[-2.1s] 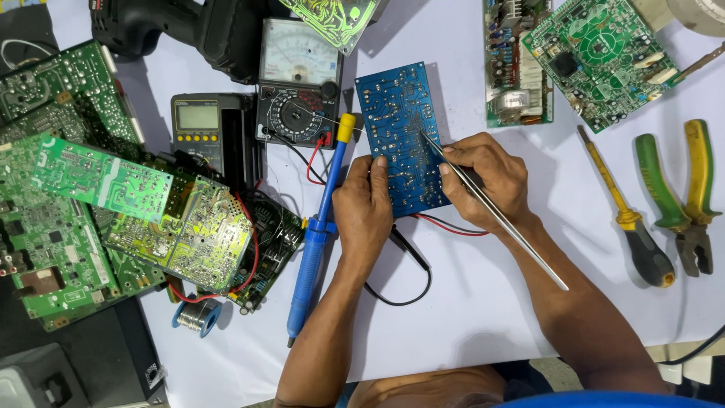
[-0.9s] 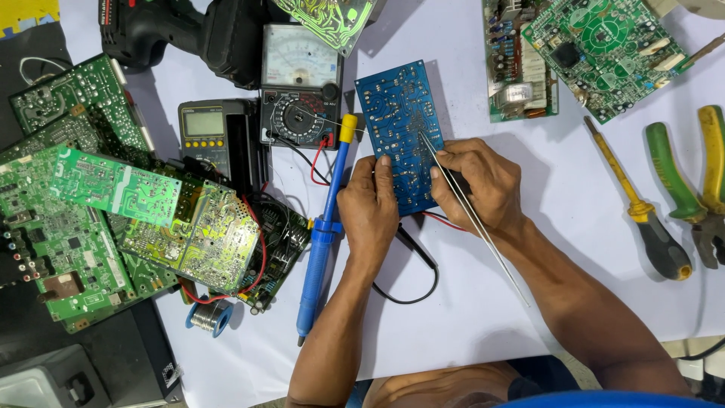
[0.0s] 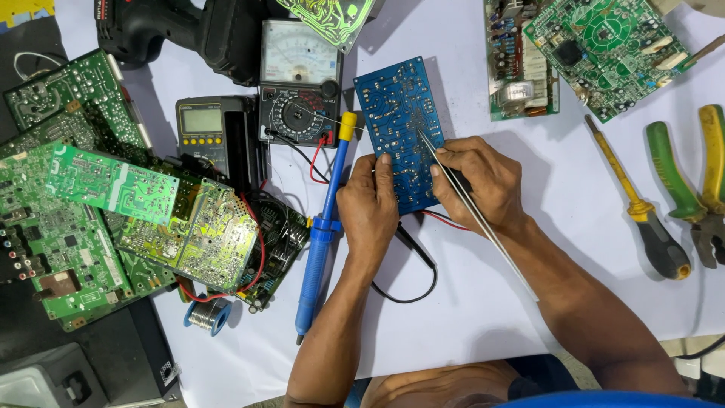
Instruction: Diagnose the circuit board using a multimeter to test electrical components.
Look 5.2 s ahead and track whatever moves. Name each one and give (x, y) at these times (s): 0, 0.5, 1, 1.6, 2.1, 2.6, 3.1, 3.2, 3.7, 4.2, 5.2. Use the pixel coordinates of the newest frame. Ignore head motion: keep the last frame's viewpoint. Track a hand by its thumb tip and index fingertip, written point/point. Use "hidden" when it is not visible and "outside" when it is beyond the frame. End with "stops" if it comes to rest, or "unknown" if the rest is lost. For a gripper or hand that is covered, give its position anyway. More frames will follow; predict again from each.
long metal tweezers: (478, 216) (477, 213) (477, 212) (469, 212) (471, 212) (471, 209) (457, 200) (455, 194) (456, 195) (452, 198) (454, 201)
left hand: (381, 159)/(389, 167) (381, 160)/(387, 168) (379, 160)/(386, 168) (382, 160)/(389, 170) (382, 160)/(389, 171) (384, 161)/(390, 174) (514, 359)/(497, 351) (534, 394)/(526, 393) (548, 392)/(544, 405) (529, 395)/(527, 405) (518, 395)/(521, 399)
right hand: (433, 162)/(439, 162) (434, 161)/(438, 161) (434, 161)/(434, 163) (425, 161)/(430, 158) (425, 160)/(428, 157) (422, 160)/(426, 155) (415, 161)/(419, 150) (412, 158)/(417, 146) (411, 159)/(417, 150) stops

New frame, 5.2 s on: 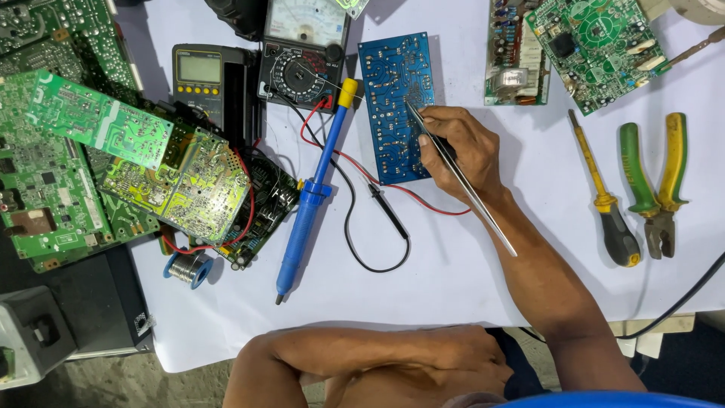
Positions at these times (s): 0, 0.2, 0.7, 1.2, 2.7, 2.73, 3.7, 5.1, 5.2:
long metal tweezers: (460, 178) (454, 175) (466, 172) (489, 161) (488, 191) (493, 192) (462, 197) (473, 193) (480, 195)
left hand: (493, 373)/(494, 378) (504, 373)/(497, 375) (515, 342)/(486, 337) (396, 122)/(360, 96) (388, 118)/(362, 96) stops
right hand: (422, 135)/(425, 127) (418, 135)/(421, 122) (421, 135)/(426, 122) (434, 131)/(436, 118) (426, 149)/(425, 144) (426, 148)/(424, 143) (417, 148)/(412, 147) (422, 142)/(420, 139) (423, 145)/(422, 143)

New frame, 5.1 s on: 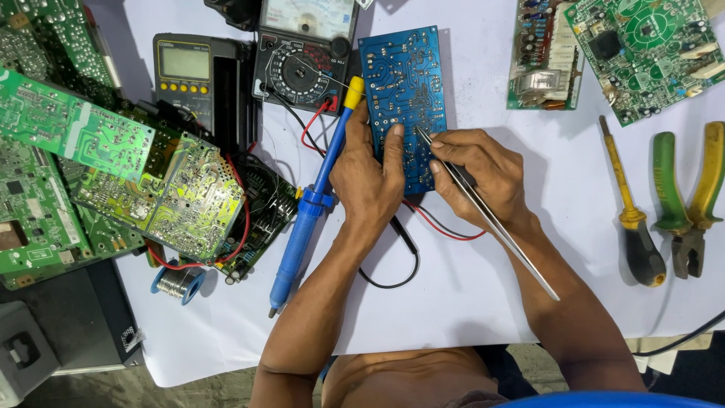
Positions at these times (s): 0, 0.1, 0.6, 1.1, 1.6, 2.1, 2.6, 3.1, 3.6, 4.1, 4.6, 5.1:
long metal tweezers: (487, 213) (495, 216) (508, 223) (505, 219) (492, 217) (483, 212) (480, 215) (471, 219) (460, 229) (489, 217) stops
right hand: (433, 155)/(431, 151) (434, 158)/(433, 156) (438, 164)/(441, 164) (438, 161)/(440, 158) (432, 154)/(432, 152) (429, 152)/(430, 148) (426, 157)/(428, 151) (422, 160)/(423, 153) (419, 164)/(419, 158) (429, 158)/(431, 150) (434, 153)/(435, 145) (439, 151)/(440, 147)

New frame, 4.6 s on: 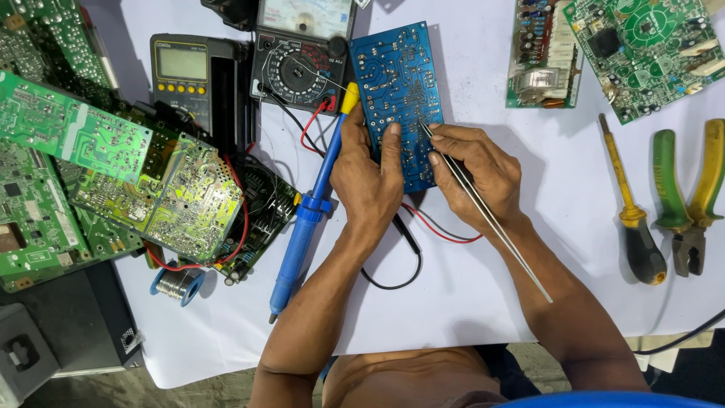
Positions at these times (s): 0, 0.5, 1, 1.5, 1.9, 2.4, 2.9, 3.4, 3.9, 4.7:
long metal tweezers: (485, 211) (488, 211) (494, 216) (520, 192) (534, 184) (541, 187) (550, 190) (538, 195) (538, 196) (543, 199)
right hand: (433, 150)/(433, 142) (438, 148)/(439, 144) (433, 157)/(433, 151) (441, 155)/(439, 145) (445, 151)/(445, 145) (452, 149)/(455, 143) (452, 156)/(453, 152) (449, 154)/(450, 150) (449, 157)/(450, 151) (452, 159)/(452, 153)

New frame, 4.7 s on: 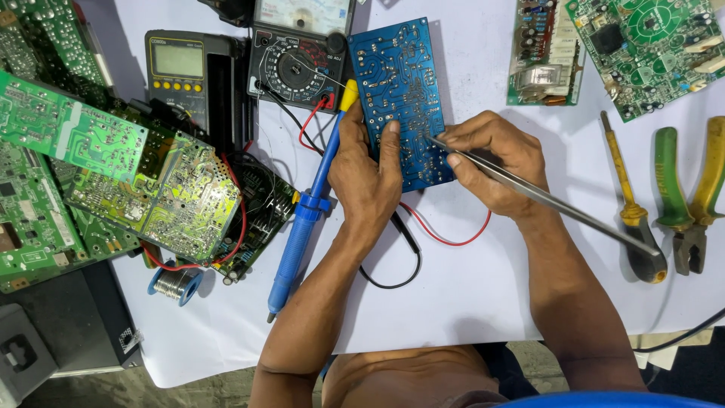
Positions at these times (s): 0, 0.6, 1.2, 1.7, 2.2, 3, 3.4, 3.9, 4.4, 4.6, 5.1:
long metal tweezers: (543, 195) (539, 196) (521, 205) (539, 195) (531, 196) (542, 193) (522, 197) (520, 195) (535, 184) (536, 186) (544, 181)
right hand: (450, 155)/(450, 148) (447, 158)/(450, 152) (438, 159)/(439, 155) (443, 156)/(444, 154) (440, 156)/(441, 152) (443, 160)/(445, 155) (433, 168)/(431, 160) (431, 175)/(427, 166) (437, 167)/(435, 157) (437, 170)/(435, 160) (441, 163)/(441, 155)

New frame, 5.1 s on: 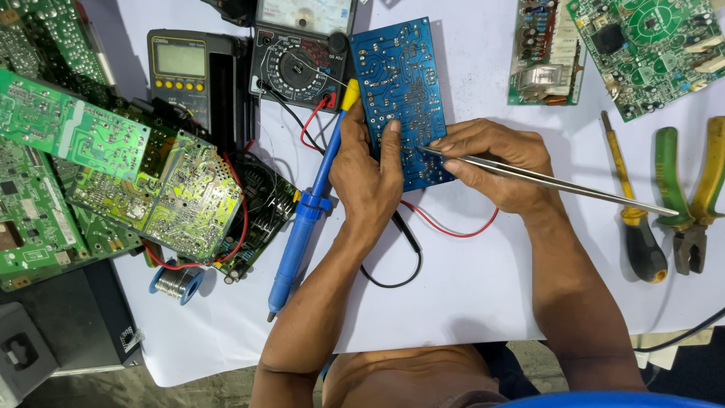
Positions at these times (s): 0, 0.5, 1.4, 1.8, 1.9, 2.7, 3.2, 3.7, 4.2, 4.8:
long metal tweezers: (546, 180) (513, 177) (507, 208) stops
red multimeter probe: hidden (470, 156) (460, 142) (522, 129) (533, 128) (470, 187) (452, 196) (452, 195) (450, 195) (455, 201)
black multimeter probe: (404, 230) (404, 230) (404, 238) (406, 239) (398, 250) (370, 224) (384, 216) stops
left hand: (390, 121)/(362, 97) (390, 126)/(363, 96) (380, 216)/(404, 195) (378, 227)/(399, 220) (370, 229)/(394, 227) (392, 199)/(386, 180) (408, 197)/(408, 178) (406, 196)/(410, 181) (405, 197)/(409, 182) (402, 201)/(406, 185)
right hand: (443, 162)/(442, 154) (478, 112)/(470, 107) (473, 146)/(483, 146) (527, 135)/(541, 114) (544, 145)/(537, 139) (458, 185)/(458, 161) (435, 185)/(437, 175) (433, 187)/(435, 177) (433, 186)/(433, 179) (435, 191)/(438, 183)

